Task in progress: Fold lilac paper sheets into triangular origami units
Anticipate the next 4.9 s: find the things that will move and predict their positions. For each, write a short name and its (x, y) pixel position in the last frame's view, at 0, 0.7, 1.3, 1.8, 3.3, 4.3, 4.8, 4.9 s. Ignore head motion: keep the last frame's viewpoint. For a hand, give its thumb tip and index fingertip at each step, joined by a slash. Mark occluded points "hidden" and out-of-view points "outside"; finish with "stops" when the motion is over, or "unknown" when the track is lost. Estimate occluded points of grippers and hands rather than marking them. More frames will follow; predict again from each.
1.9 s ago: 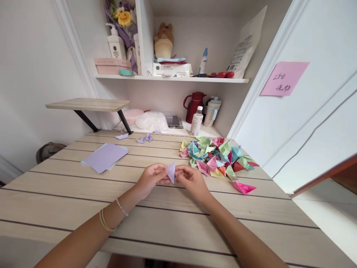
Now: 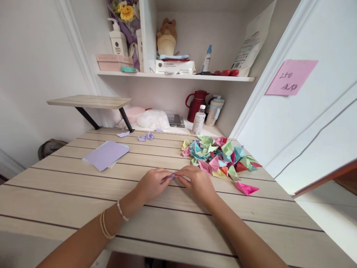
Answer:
folded lilac origami piece: (173, 176) (174, 179) (173, 174) (171, 168) (178, 166) (180, 166) stops
left hand: (172, 179)/(179, 178) (171, 184)/(176, 181) (168, 174)/(173, 170) (170, 174)/(173, 167) (175, 175)/(174, 167) (174, 176)/(176, 167) (173, 177)/(179, 169) (174, 178)/(180, 170)
right hand: (178, 177)/(173, 176) (181, 180)/(178, 183) (175, 177)/(171, 173) (176, 175)/(172, 174) (178, 170)/(179, 168) (178, 171)/(179, 169) stops

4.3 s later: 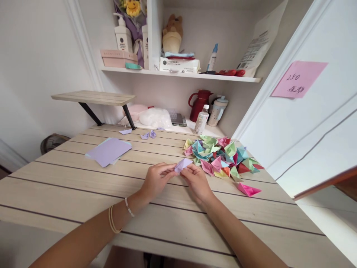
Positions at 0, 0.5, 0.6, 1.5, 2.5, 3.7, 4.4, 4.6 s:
folded lilac origami piece: (182, 165) (184, 166) (185, 167) (175, 165) (173, 167) (145, 139) (125, 131) (125, 131)
left hand: (177, 175)/(180, 166) (176, 176)/(183, 168) (177, 176)/(184, 169) (175, 169)/(174, 168) (174, 167)/(172, 170) (141, 140)/(141, 140) (122, 156)/(117, 152) (118, 160)/(115, 156)
right hand: (182, 170)/(182, 168) (183, 171)/(184, 170) (183, 171)/(184, 169) (180, 170)/(184, 162) (179, 173)/(179, 170) (186, 165)/(184, 160) (186, 163)/(181, 162) (186, 164)/(181, 164)

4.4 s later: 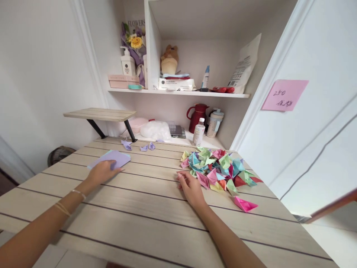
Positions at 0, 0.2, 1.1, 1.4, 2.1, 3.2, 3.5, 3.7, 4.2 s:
lilac paper sheet: (113, 159) (112, 161) (175, 183) (166, 179) (168, 193) (173, 198) stops
left hand: (122, 168)/(118, 164) (118, 171)/(115, 168) (168, 192)/(166, 192) (161, 177)/(159, 177) (168, 190)/(167, 188) (172, 193)/(170, 195) stops
right hand: (180, 176)/(177, 174) (180, 177)/(177, 176) (179, 197)/(177, 171) (181, 183)/(180, 183) (178, 181)/(186, 168) (177, 182)/(185, 169) stops

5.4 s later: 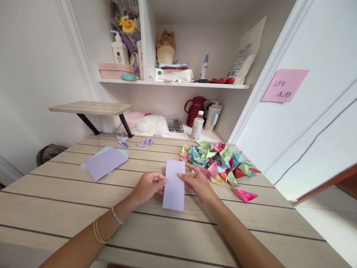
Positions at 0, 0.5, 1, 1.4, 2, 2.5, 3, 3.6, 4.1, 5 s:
lilac paper sheet: (174, 185) (175, 186) (177, 187) (177, 188) (179, 191) (178, 188) (175, 177) (173, 174) (173, 173) (171, 190)
left hand: (169, 181)/(168, 185) (170, 183)/(169, 186) (172, 184)/(170, 187) (172, 185)/(170, 188) (174, 187)/(171, 190) (171, 185)/(170, 188) (168, 177)/(167, 180) (166, 175)/(166, 178) (166, 175)/(166, 177) (165, 176)/(168, 174)
right hand: (181, 174)/(184, 164) (185, 171)/(184, 174) (186, 170)/(186, 176) (185, 170)/(186, 176) (189, 167)/(189, 174) (198, 161)/(191, 168) (182, 171)/(186, 183) (182, 171)/(185, 182) (181, 172)/(185, 181) (178, 184)/(184, 191)

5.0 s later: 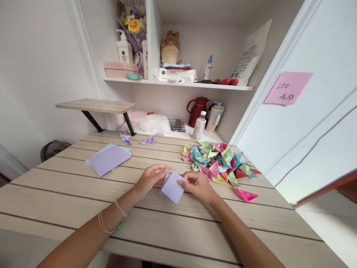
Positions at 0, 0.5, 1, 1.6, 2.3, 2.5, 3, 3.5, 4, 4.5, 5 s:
lilac paper sheet: (173, 187) (170, 188) (167, 188) (172, 181) (171, 181) (171, 181) (171, 182) (170, 180) (169, 179) (171, 179) (178, 183)
left hand: (168, 173)/(170, 171) (170, 180)/(169, 172) (169, 179)/(168, 171) (168, 175)/(166, 174) (167, 175)/(166, 174) (166, 174)/(167, 174) (166, 172)/(166, 174) (165, 171)/(164, 172) (166, 173)/(165, 173) (165, 172)/(164, 173) (168, 175)/(168, 179)
right hand: (180, 181)/(185, 188) (180, 182)/(179, 188) (178, 186)/(178, 190) (180, 177)/(177, 174) (181, 175)/(179, 174) (180, 176)/(178, 174) (181, 175)/(179, 177) (183, 176)/(182, 173) (182, 178)/(181, 172) (183, 174)/(181, 174) (184, 171)/(183, 175)

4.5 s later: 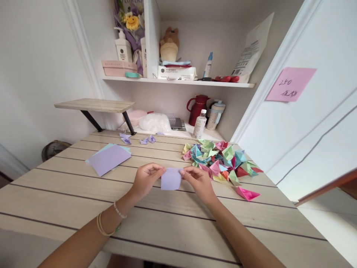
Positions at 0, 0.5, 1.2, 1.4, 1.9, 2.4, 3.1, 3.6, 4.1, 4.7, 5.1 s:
lilac paper sheet: (171, 179) (178, 182) (178, 182) (182, 193) (180, 198) (170, 175) (169, 167) (171, 161) (173, 168) stops
left hand: (165, 171)/(164, 172) (168, 174)/(168, 179) (167, 174)/(168, 175) (170, 184)/(175, 173) (173, 191)/(177, 181) (166, 171)/(164, 174) (165, 168)/(165, 165) (169, 173)/(169, 176) (174, 182)/(175, 176) (175, 182)/(176, 178) (175, 180)/(175, 179)
right hand: (183, 173)/(181, 173) (185, 170)/(183, 174) (184, 173)/(185, 181) (183, 181)/(184, 189) (179, 177)/(183, 191) (191, 167)/(181, 166) (179, 181)/(174, 177) (182, 175)/(185, 175) (181, 172)/(187, 175) (183, 170)/(190, 176) (184, 170)/(189, 177)

